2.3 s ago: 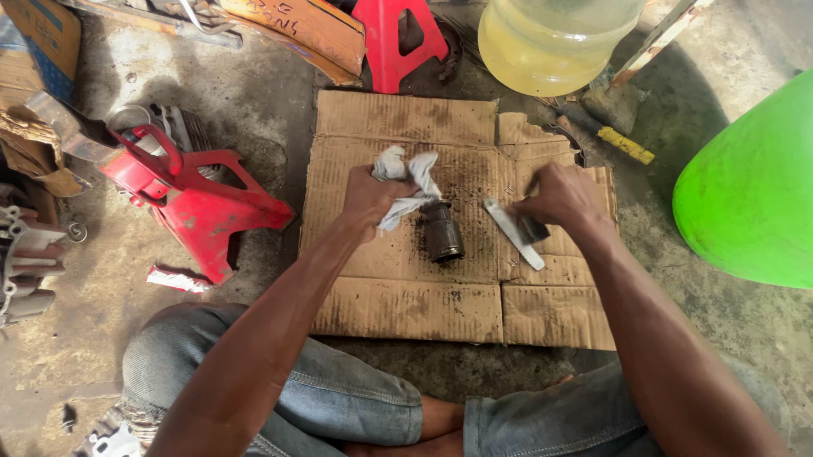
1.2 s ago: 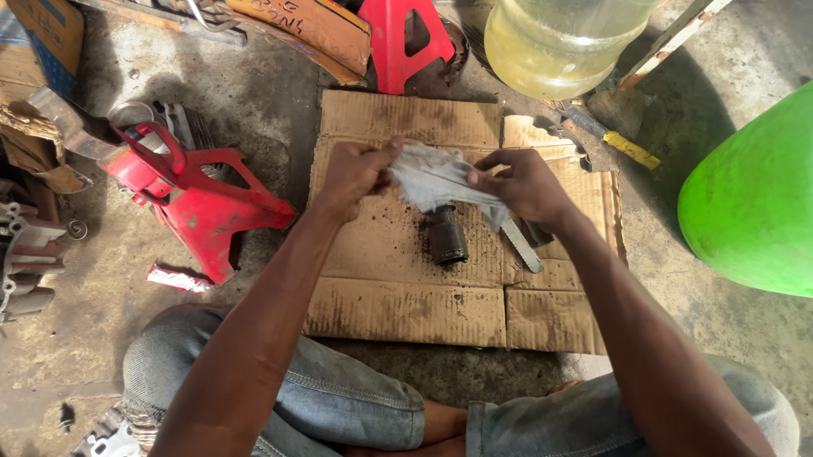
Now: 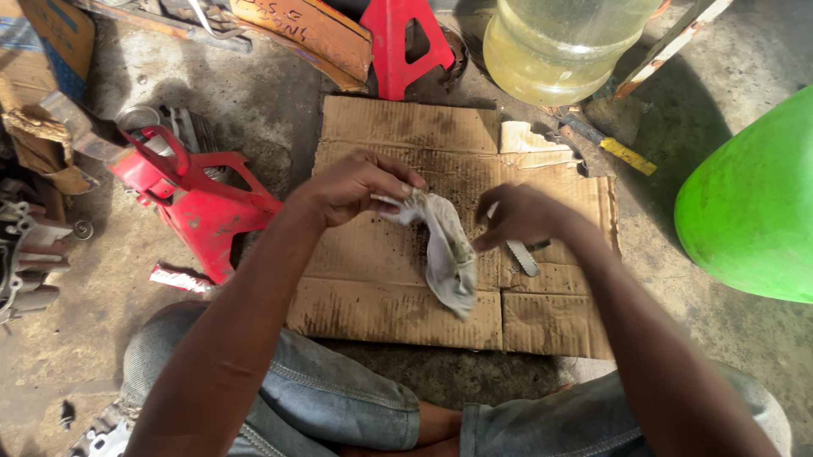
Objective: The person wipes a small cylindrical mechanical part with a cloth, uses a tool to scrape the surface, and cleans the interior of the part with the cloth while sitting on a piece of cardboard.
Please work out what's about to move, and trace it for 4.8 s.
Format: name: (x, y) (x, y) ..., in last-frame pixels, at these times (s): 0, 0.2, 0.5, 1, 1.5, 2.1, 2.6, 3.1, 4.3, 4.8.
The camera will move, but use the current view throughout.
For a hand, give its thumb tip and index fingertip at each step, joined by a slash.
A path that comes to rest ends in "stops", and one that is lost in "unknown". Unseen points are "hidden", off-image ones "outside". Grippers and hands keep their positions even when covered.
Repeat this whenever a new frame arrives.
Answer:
light grey cloth rag: (443, 248) (433, 229) (409, 203) (438, 165) (434, 128) (452, 214) (434, 249) (431, 249) (429, 219) (426, 199)
left hand: (404, 191)/(414, 186) (405, 168)/(414, 158) (419, 157)/(426, 141) (390, 122)/(389, 102) (392, 82)/(384, 86) (384, 144)/(380, 141) (413, 201)/(407, 210) (397, 231)/(379, 214) (405, 162)/(442, 187) (402, 147)/(446, 166)
right hand: (479, 246)/(483, 227) (455, 281)/(471, 268) (439, 232)/(451, 224) (494, 148)/(479, 141) (515, 94)/(511, 80) (522, 147)/(512, 141) (438, 220)/(465, 214) (427, 237)/(456, 220) (419, 205)/(424, 190) (448, 170)/(452, 169)

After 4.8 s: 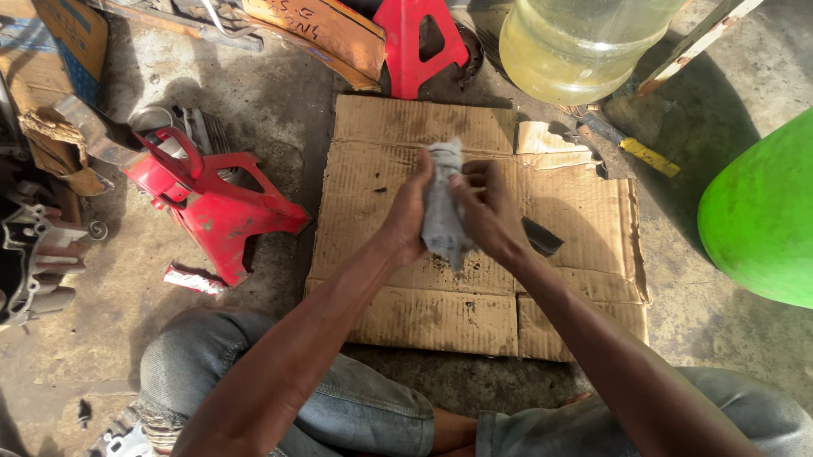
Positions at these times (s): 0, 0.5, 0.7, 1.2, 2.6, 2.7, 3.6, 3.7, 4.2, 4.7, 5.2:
light grey cloth rag: (443, 206) (442, 203) (438, 204) (460, 245) (443, 207) (428, 208) (422, 211) (418, 206) (421, 207) (428, 194) (420, 203)
dark metal cylindrical part: hidden hidden hidden hidden hidden (449, 207) (416, 183) (421, 183) (429, 200) (415, 184) (409, 183)
left hand: (420, 153)/(465, 171) (409, 148)/(456, 166) (419, 160)/(464, 181) (445, 176)/(480, 192) (414, 166)/(443, 179) (413, 165)/(440, 175) (380, 147)/(424, 154) (377, 145)/(426, 155) (377, 144)/(429, 167) (364, 129)/(426, 150) (366, 118)/(419, 146)
right hand: (467, 176)/(470, 174) (466, 176)/(468, 187) (455, 184)/(454, 196) (463, 179)/(464, 196) (393, 261)/(390, 261) (381, 271)/(398, 262) (499, 197)/(481, 193) (486, 190)/(472, 186) (439, 212)/(440, 190) (502, 193)/(488, 179) (504, 183)/(492, 176)

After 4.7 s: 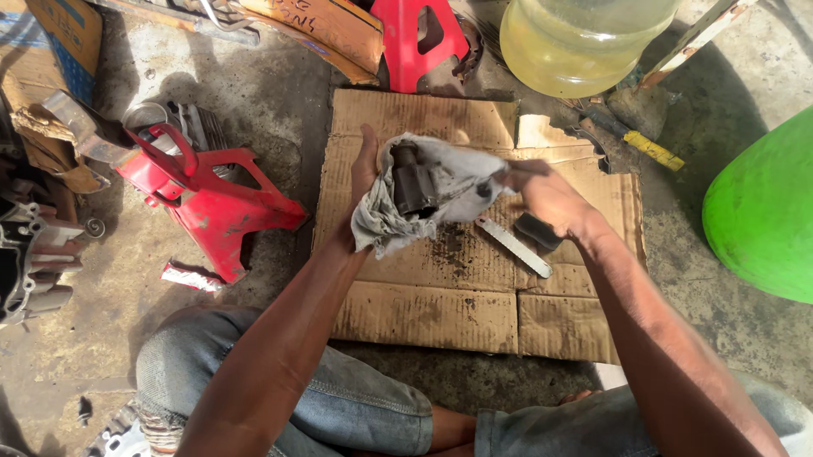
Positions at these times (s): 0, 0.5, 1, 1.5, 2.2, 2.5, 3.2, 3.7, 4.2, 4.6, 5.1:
light grey cloth rag: (426, 190) (417, 199) (442, 191) (417, 214) (427, 233) (420, 213) (428, 220) (419, 227) (466, 179) (422, 243) (436, 252)
dark metal cylindrical part: (412, 180) (403, 180) (420, 195) (416, 188) (442, 211) (409, 185) (420, 197) (412, 198) (427, 199) (429, 203) hidden
left hand: (360, 124)/(423, 145) (361, 113)/(415, 141) (383, 140)/(444, 158) (381, 141)/(437, 172) (408, 144)/(455, 177) (382, 135)/(425, 170) (380, 137)/(426, 169) (389, 157)/(431, 181) (380, 142)/(434, 170) (387, 160)/(441, 199) (432, 151)/(462, 203)
right hand: (502, 189)/(487, 174) (504, 178)/(491, 171) (524, 132)/(497, 140) (429, 223)/(432, 186) (473, 168)/(475, 171) (441, 215)/(440, 205) (483, 209)/(473, 196) (438, 215)/(434, 200) (519, 141)/(502, 142) (422, 235)/(442, 228) (460, 192)/(463, 191)

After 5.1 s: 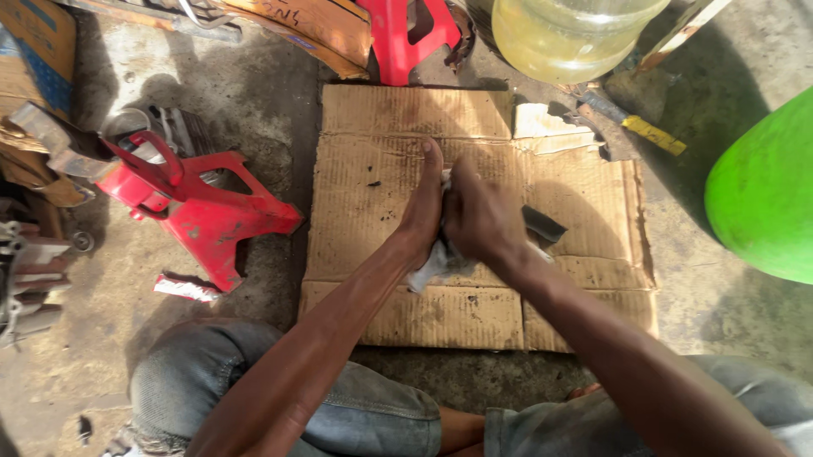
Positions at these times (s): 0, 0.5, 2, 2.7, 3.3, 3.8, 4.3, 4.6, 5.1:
light grey cloth rag: (436, 254) (442, 262) (428, 226) (467, 231) (432, 211) (420, 231) (419, 229) (435, 227) (468, 228)
dark metal cylindrical part: hidden hidden (415, 192) (465, 229) (437, 218) (414, 186) (427, 217) (435, 236) (467, 247)
left hand: (427, 150)/(460, 202) (426, 147)/(464, 190) (382, 144)/(440, 164) (438, 150)/(480, 181) (391, 138)/(449, 174) (394, 139)/(452, 169) (384, 148)/(432, 183) (403, 151)/(438, 193) (443, 168)/(488, 201)
right hand: (457, 190)/(461, 189) (459, 182)/(456, 181) (424, 224)/(431, 181) (484, 150)/(498, 155) (449, 210)/(442, 186) (423, 244)/(421, 183) (422, 218)/(428, 206) (442, 198)/(460, 203) (481, 155)/(486, 164)

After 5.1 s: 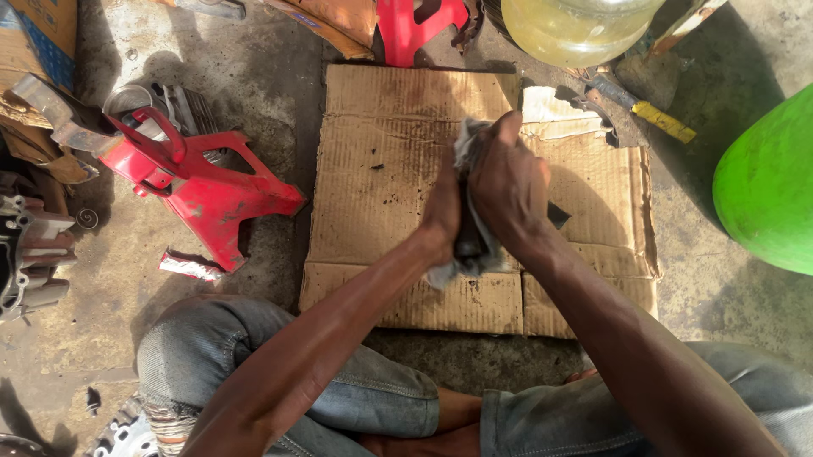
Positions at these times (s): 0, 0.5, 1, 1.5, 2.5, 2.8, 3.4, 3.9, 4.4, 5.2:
light grey cloth rag: (470, 209) (480, 173) (435, 197) (465, 191) (425, 196) (433, 202) (473, 165) (453, 193) (482, 208) (437, 201)
dark metal cylindrical part: (469, 228) (441, 187) (441, 213) (448, 203) (428, 176) (422, 168) (421, 176) (448, 216) (467, 218) (426, 170)
left hand: (446, 148)/(491, 183) (411, 107)/(475, 140) (401, 119)/(462, 150) (416, 124)/(469, 164) (394, 121)/(455, 144) (394, 117)/(461, 159) (382, 101)/(438, 142) (425, 129)/(470, 167) (448, 147)/(490, 185) (408, 116)/(444, 156)
right hand: (485, 135)/(489, 145) (510, 107)/(512, 117) (441, 204)/(436, 166) (464, 151)/(469, 143) (428, 213)/(456, 174) (461, 217)/(453, 207) (479, 169)/(461, 151) (429, 197)/(453, 179) (495, 162)/(501, 136) (448, 229)/(441, 200)

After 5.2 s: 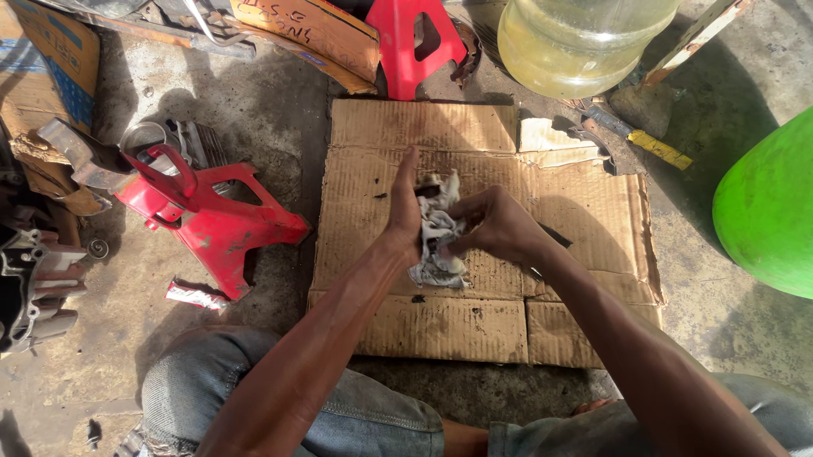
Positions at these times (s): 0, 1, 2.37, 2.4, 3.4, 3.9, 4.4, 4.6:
light grey cloth rag: (438, 231) (481, 186) (495, 213) (495, 208) (486, 256) (451, 218) (441, 243) (450, 255)
dark metal cylindrical part: (428, 201) (425, 210) (449, 216) (444, 212) (467, 241) (414, 204) hidden hidden
left hand: (411, 150)/(445, 187) (389, 147)/(445, 175) (425, 153)/(464, 185) (419, 150)/(457, 183) (459, 174)/(489, 208) (395, 144)/(442, 174) (431, 158)/(459, 196) (453, 163)/(472, 200)
right hand: (449, 258)/(442, 230) (509, 181)/(494, 138) (506, 169)/(499, 155) (508, 168)/(498, 152) (484, 160)/(502, 172) (466, 189)/(463, 168) (448, 206)/(445, 185) (472, 195)/(477, 170)

